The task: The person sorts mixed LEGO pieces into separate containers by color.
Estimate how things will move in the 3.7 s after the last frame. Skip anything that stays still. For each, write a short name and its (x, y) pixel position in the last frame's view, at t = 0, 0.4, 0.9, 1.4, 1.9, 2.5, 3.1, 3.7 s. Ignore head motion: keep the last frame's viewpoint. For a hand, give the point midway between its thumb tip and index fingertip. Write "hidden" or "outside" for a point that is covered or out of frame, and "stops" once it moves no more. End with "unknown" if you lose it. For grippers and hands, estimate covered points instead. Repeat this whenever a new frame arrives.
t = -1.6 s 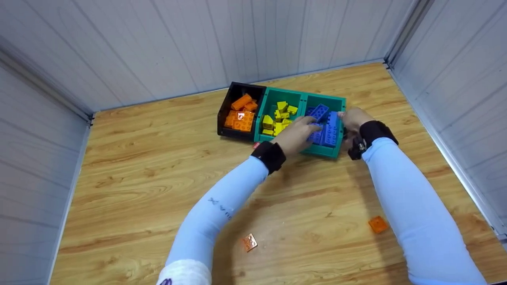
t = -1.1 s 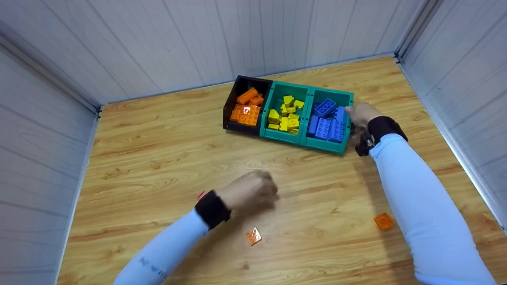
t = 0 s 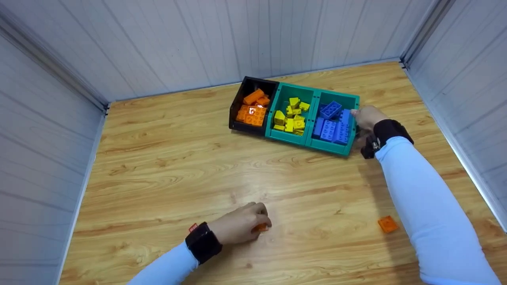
flat shiny orange LEGO plate: (261, 227) (252, 153) (250, 108) hidden hidden hidden hidden hidden
square orange LEGO piece: (387, 224) (387, 224) (387, 224) (387, 224) (387, 224) (387, 224) (386, 212) hidden
left hand: (263, 226) (256, 157) (251, 106) (236, 98) (233, 103) stops
right hand: (353, 112) (351, 114) (351, 115) (352, 116) (353, 116) (376, 190) (375, 207) unknown

